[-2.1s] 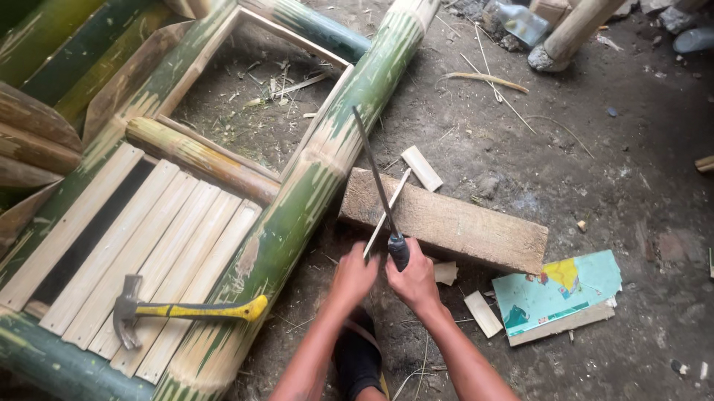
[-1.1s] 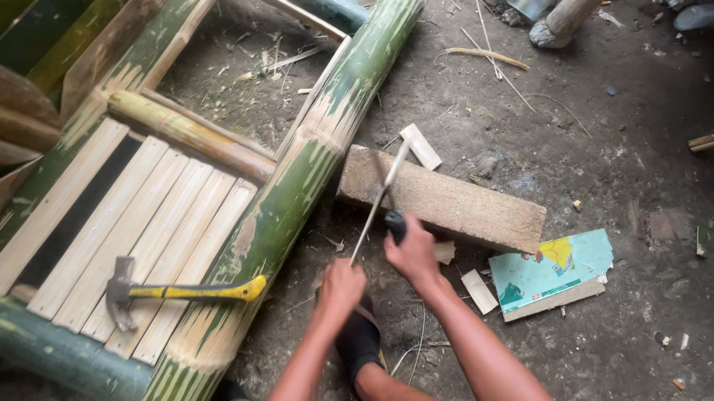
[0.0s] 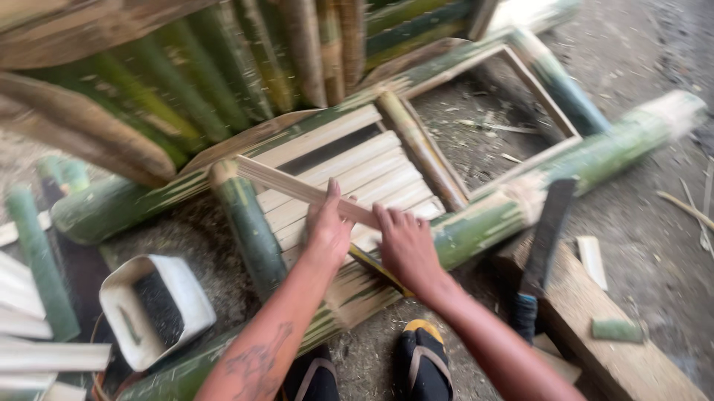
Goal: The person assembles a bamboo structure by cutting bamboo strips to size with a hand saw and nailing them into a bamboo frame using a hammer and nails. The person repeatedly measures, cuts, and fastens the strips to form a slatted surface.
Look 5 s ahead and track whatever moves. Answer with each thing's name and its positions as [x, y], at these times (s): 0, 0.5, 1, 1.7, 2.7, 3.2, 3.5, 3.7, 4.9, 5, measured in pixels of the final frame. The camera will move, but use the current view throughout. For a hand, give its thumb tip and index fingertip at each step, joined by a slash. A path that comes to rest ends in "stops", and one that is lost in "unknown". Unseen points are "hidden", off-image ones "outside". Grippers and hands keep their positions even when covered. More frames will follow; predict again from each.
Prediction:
claw hammer with yellow and black handle: [374, 265] [374, 265] [374, 265] [200, 280] [417, 159] [421, 143] [416, 143] [423, 132] [391, 181] [354, 205]
pale flat bamboo slat: [312, 194] [304, 158] [312, 155] stops
left hand: [334, 183]/[336, 191] [279, 200]/[263, 181] [290, 202]/[266, 179] [189, 291]/[193, 292] [338, 130]/[337, 142] [386, 129]/[382, 130] [386, 129]/[382, 130] [379, 134]/[381, 130] [267, 210]/[280, 196] [213, 247]/[219, 231]
right hand: [379, 243]/[380, 207] [363, 146]/[356, 119] [346, 158]/[357, 129] [249, 310]/[252, 300] [419, 200]/[421, 184] [428, 168]/[424, 185] [417, 167]/[420, 182] [427, 164]/[424, 178] [401, 213]/[396, 229] [369, 228]/[366, 246]

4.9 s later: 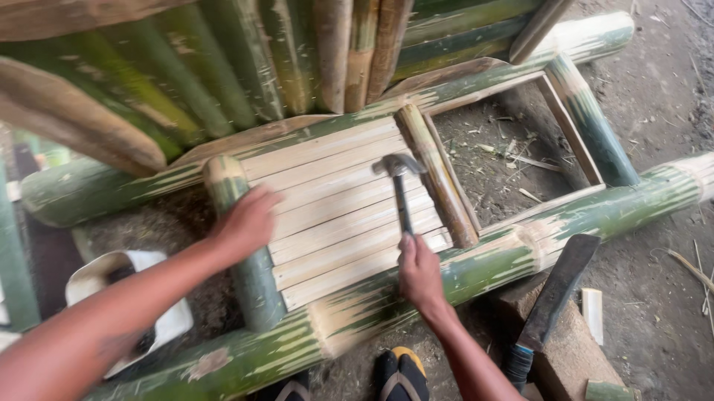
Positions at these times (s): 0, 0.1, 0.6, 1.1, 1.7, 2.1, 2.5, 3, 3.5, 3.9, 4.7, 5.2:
claw hammer with yellow and black handle: [402, 206] [361, 225] [225, 274] [245, 269] [318, 204] [318, 206] [300, 205] [299, 202] [301, 194] [316, 213] [327, 235] [327, 235]
left hand: [263, 216]/[280, 202] [199, 249]/[208, 232] [161, 287]/[160, 284] [151, 279]/[144, 277] [245, 179]/[245, 174] [263, 186]/[266, 192] [262, 188]/[264, 194] [328, 216]/[310, 184] [325, 214]/[306, 177] [325, 218]/[308, 184] [306, 230]/[309, 212] [306, 233]/[310, 212]
right hand: [407, 240]/[398, 255] [370, 252]/[365, 269] [240, 298]/[259, 312] [262, 296]/[276, 312] [321, 225]/[333, 235] [322, 227]/[334, 245] [308, 226]/[321, 244] [306, 226]/[320, 231] [310, 216]/[315, 237] [329, 231]/[346, 235] [412, 131]/[398, 119] [408, 126]/[395, 125]

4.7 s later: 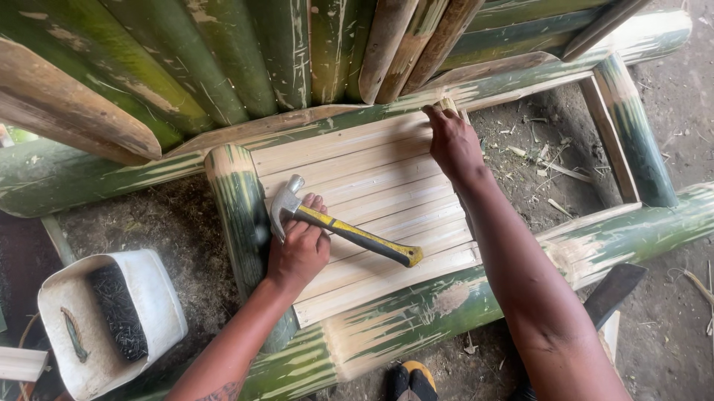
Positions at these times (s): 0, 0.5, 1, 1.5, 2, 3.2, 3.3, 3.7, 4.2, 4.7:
left hand: [318, 229]/[323, 209] [317, 232]/[323, 209] [326, 260]/[313, 219] [326, 275]/[324, 261] [160, 266]/[188, 260] [133, 269]/[159, 258] [131, 270]/[161, 258] [113, 272]/[138, 265] [73, 271]/[97, 260] [48, 272]/[73, 268]
right hand: [441, 125]/[425, 110] [438, 119]/[422, 116] [437, 129]/[435, 128] [294, 189]/[290, 187] outside unknown

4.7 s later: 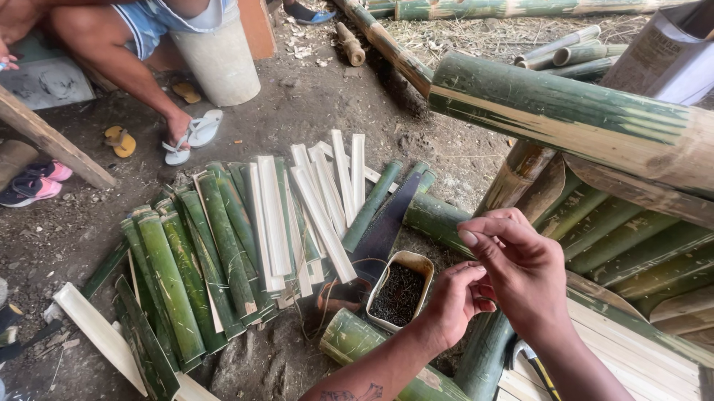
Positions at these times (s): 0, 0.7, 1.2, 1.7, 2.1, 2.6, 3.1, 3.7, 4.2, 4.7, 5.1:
claw hammer with yellow and black handle: [541, 374] [541, 374] [541, 374] [541, 374] outside outside [472, 396] [466, 375] [487, 366] [506, 375] outside
left hand: [480, 267]/[491, 273] [467, 250]/[483, 256] [471, 261]/[483, 271] [477, 299]/[487, 307] [488, 337]/[499, 341] [476, 341]/[484, 348] [420, 320]/[428, 323] [433, 339]/[440, 339] [434, 339]/[436, 338] [469, 367]/[459, 340] outside/[554, 385]
right hand: [468, 242]/[464, 232] [449, 231]/[446, 223] [469, 237]/[463, 225] [498, 283]/[497, 277] [506, 362]/[531, 350] [529, 367]/[530, 351] [448, 337]/[458, 315] [457, 347]/[467, 325] [483, 372]/[486, 339] [502, 394]/[514, 384] outside

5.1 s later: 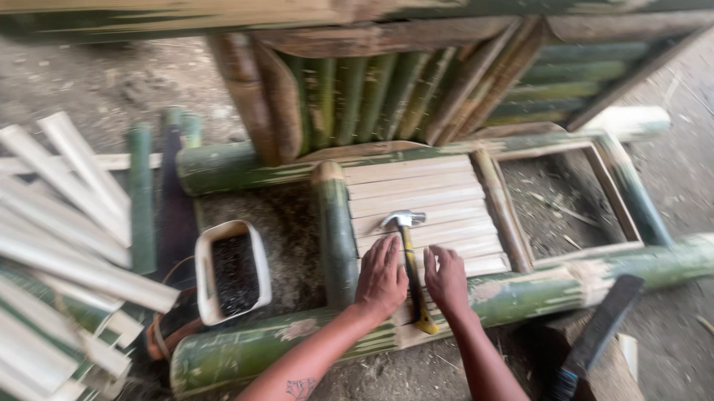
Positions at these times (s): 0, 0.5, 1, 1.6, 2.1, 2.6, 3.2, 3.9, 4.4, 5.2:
split bamboo strip, green outside and pale inside: [84, 267] [84, 267] [84, 267] [84, 267] [84, 267] [80, 256] [237, 226] [376, 262] [355, 275] [353, 275]
large bamboo furniture frame: [502, 209] [502, 209] [502, 203] [489, 231] stops
left hand: [402, 269]/[393, 238] [435, 266]/[430, 238] [354, 251]/[307, 244] [339, 265]/[301, 258] [237, 300]/[237, 296] [178, 280]/[172, 284] [286, 315]/[289, 318] [330, 230]/[313, 203] [365, 253]/[348, 215] [361, 306]/[372, 297]
right hand: [429, 255]/[433, 249] [465, 236]/[467, 223] [511, 229]/[515, 243] [504, 257]/[513, 266] [272, 310]/[267, 297] [347, 287]/[365, 255] [447, 279]/[466, 240] [396, 318]/[420, 290] [361, 357]/[387, 327] [359, 366]/[378, 337]

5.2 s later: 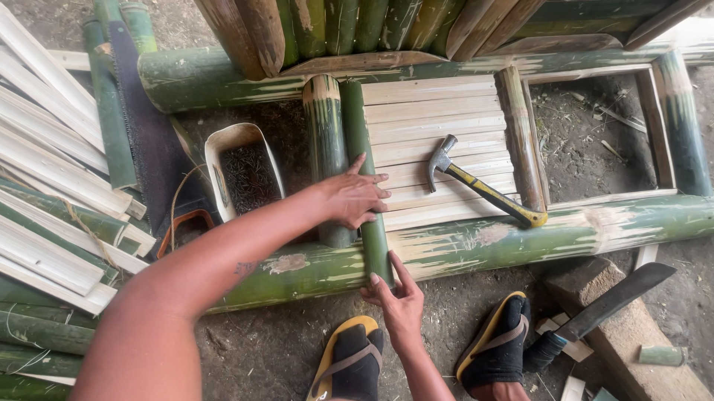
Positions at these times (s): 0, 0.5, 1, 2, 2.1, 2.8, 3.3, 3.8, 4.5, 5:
machete with black handle: [600, 312] [600, 312] [600, 312] [600, 312] [600, 312] [685, 343] [645, 298] [641, 293] [670, 320] [647, 326]
split bamboo strip, green outside and pale inside: [366, 187] [365, 185] [366, 184] [486, 222] [491, 239] [567, 327] [568, 317] [562, 316] [569, 332] [548, 325]
left hand: [374, 221]/[385, 212] [364, 241]/[390, 218] [363, 246]/[391, 218] [518, 267]/[474, 231] [530, 255]/[482, 239] [566, 312]/[528, 327] [571, 307]/[530, 315] [560, 304]/[520, 308] [521, 325]/[543, 311] [513, 325]/[503, 310]
right hand: [373, 277]/[391, 251] [378, 284]/[394, 258] [376, 286]/[392, 261] [605, 314]/[590, 310] [565, 319]/[579, 329] [567, 354]/[577, 354] [563, 337]/[572, 334] [560, 332]/[569, 332] [566, 348]/[576, 352] [558, 349]/[570, 353]

